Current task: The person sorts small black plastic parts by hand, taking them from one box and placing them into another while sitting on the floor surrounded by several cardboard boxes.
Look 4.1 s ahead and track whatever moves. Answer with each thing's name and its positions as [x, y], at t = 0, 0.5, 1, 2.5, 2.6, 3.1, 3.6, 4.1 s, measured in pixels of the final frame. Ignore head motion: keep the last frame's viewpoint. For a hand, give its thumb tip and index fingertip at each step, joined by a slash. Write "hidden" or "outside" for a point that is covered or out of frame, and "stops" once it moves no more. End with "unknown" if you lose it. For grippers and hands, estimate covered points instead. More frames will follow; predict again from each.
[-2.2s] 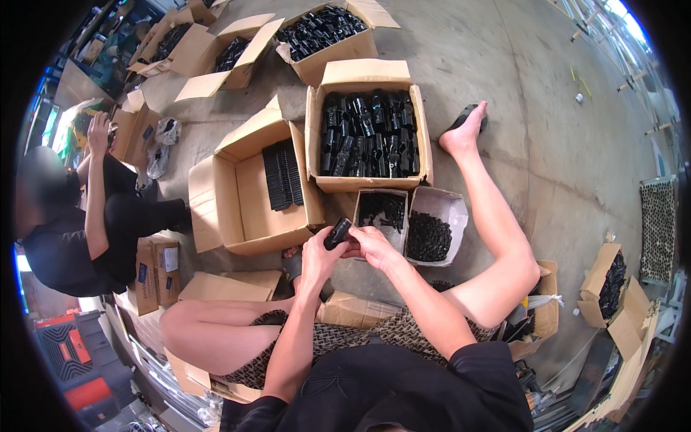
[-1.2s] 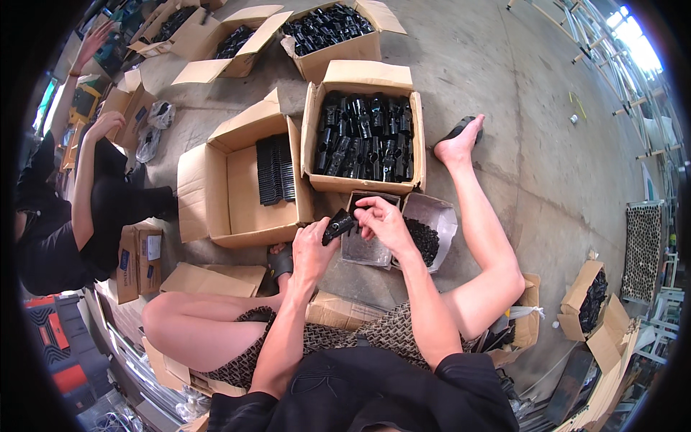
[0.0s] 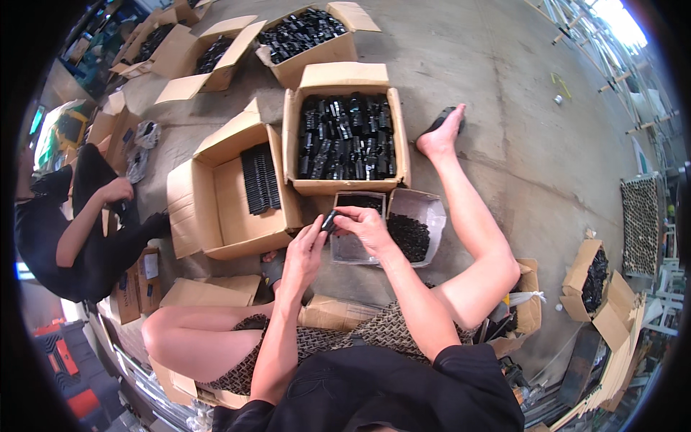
glossy black pipe clamp: [328, 224] [331, 242] [335, 243] [326, 227] stops
left hand: [325, 235]/[320, 216] [326, 232]/[338, 232] [329, 233]/[340, 232] [330, 231]/[321, 216] stops
right hand: [336, 220]/[331, 211] [404, 209]/[405, 205] [402, 213]/[406, 209] [339, 231]/[341, 224] [338, 231]/[341, 223] [337, 232]/[339, 223] [334, 228]/[337, 223] [332, 227]/[335, 226]

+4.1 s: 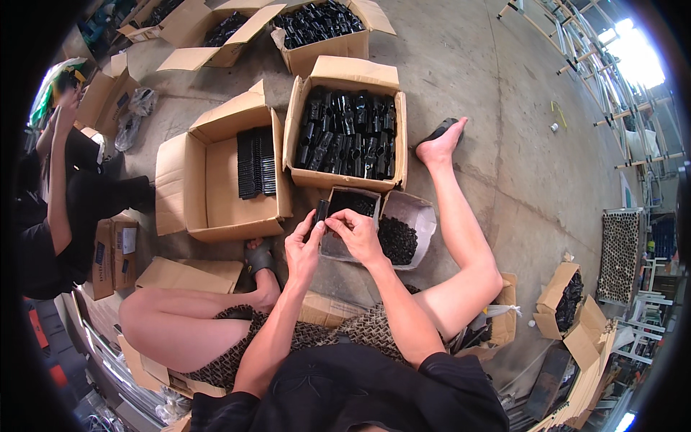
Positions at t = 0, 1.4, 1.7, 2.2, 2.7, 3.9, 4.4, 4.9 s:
glossy black pipe clamp: [320, 218] [322, 217] [322, 228] [319, 235] [311, 221] [319, 227] [326, 224] [324, 218]
left hand: [321, 224]/[316, 210] [320, 221]/[319, 208] [319, 224]/[321, 215] [322, 240]/[319, 235] [321, 233]/[311, 226] [321, 239]/[318, 216] [325, 228]/[321, 210] [319, 225]/[315, 210]
right hand: [329, 220]/[331, 220] [330, 219]/[335, 222] [330, 223]/[333, 224] [318, 254]/[316, 239] [345, 221]/[349, 218] [327, 228]/[330, 222] [342, 219]/[328, 211] [330, 227]/[320, 212]

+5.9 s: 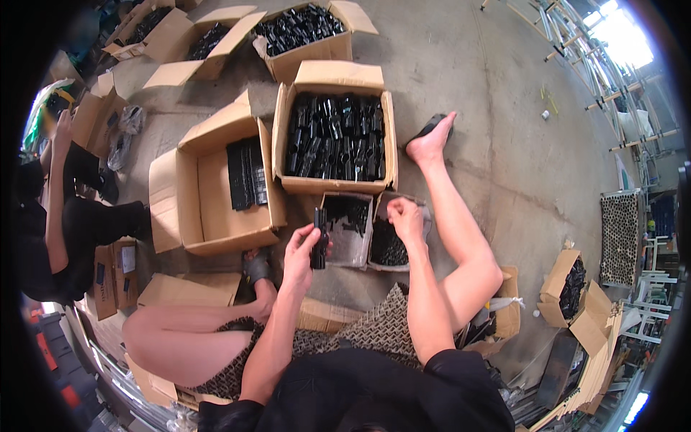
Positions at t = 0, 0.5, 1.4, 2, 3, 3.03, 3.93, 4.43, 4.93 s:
glossy black pipe clamp: [320, 238] [324, 242] [318, 236] [317, 236] [318, 235] [318, 236] [336, 240] [241, 204] hidden
glossy black pipe clamp: hidden hidden hidden hidden hidden hidden hidden [370, 118] [367, 173]
left hand: [315, 233]/[316, 227] [321, 236]/[322, 232] [316, 231]/[311, 224] [314, 231]/[312, 224] [316, 234]/[314, 227] [316, 234]/[314, 228] [326, 244]/[320, 227] [243, 207]/[247, 203] [250, 207]/[249, 204]
right hand: [385, 210]/[385, 206] [380, 213]/[382, 216] [329, 229]/[329, 222] [328, 229]/[330, 222] [328, 230]/[334, 228] [328, 230]/[333, 229] [334, 228]/[329, 230] [364, 134]/[376, 126] [363, 174]/[364, 169]

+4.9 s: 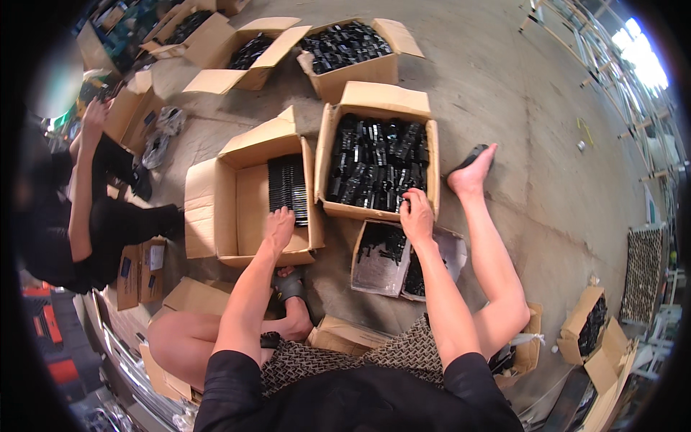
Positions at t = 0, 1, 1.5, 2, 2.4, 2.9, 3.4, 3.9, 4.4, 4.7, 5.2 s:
glossy black pipe clamp: [410, 201] [331, 257] [339, 260] [347, 263] [355, 270] [355, 260] [349, 264] [347, 265] [346, 272] [346, 272] [352, 270]
left hand: [289, 221]/[288, 219] [336, 268]/[330, 257] [347, 272]/[336, 256] [350, 276]/[336, 259] [357, 280]/[346, 266] [353, 274]/[344, 260] [352, 273]/[344, 259] [351, 273]/[342, 261] [351, 274]/[342, 264] stops
right hand: [407, 202]/[408, 196] [342, 255]/[337, 261] [350, 259]/[346, 257] [366, 249]/[364, 246] [372, 253]/[372, 250] [378, 250]/[374, 246] [356, 268]/[356, 263] [355, 271]/[353, 264] [353, 273]/[354, 268] [355, 273]/[354, 268] [364, 268]/[364, 262]

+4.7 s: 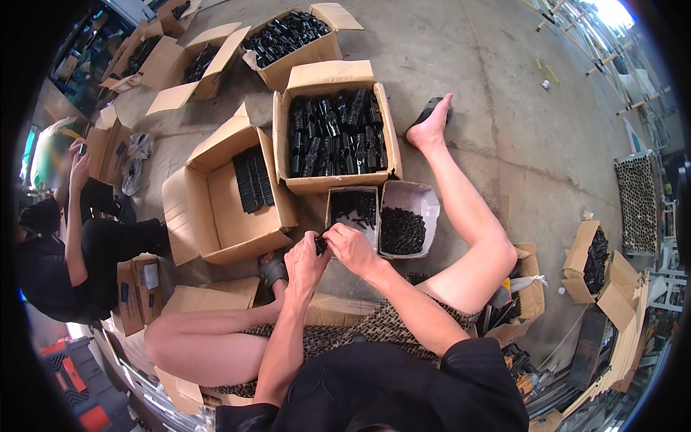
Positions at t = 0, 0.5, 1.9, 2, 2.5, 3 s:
glossy black pipe clamp: [321, 244] [325, 240] [335, 247] stops
left hand: [326, 248]/[316, 237] [329, 249]/[318, 234] [332, 260]/[331, 246] [333, 261]/[332, 247] [334, 265]/[337, 243] [334, 261]/[335, 241]
right hand: [328, 243]/[327, 238] [335, 236]/[334, 230] [350, 239]/[333, 235] [351, 240]/[334, 236] [351, 247]/[337, 241] [356, 251]/[339, 241]

